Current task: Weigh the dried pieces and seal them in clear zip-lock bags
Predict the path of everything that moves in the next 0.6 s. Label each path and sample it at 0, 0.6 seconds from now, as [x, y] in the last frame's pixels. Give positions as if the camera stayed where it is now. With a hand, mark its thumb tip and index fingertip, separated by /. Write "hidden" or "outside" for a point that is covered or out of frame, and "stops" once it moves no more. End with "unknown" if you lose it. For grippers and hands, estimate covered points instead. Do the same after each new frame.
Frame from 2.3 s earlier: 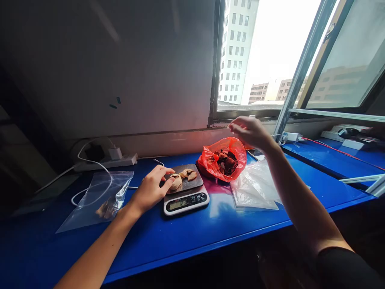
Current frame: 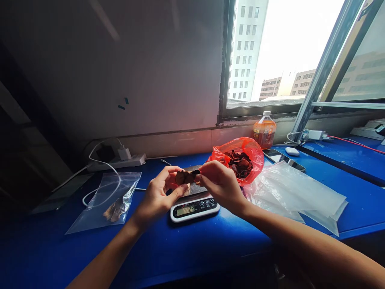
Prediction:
dark brown dried peel piece: [185, 177] [163, 164]
left hand: [189, 185]/[185, 174] [165, 170]/[159, 163]
right hand: [197, 177]/[201, 174] [228, 161]/[229, 154]

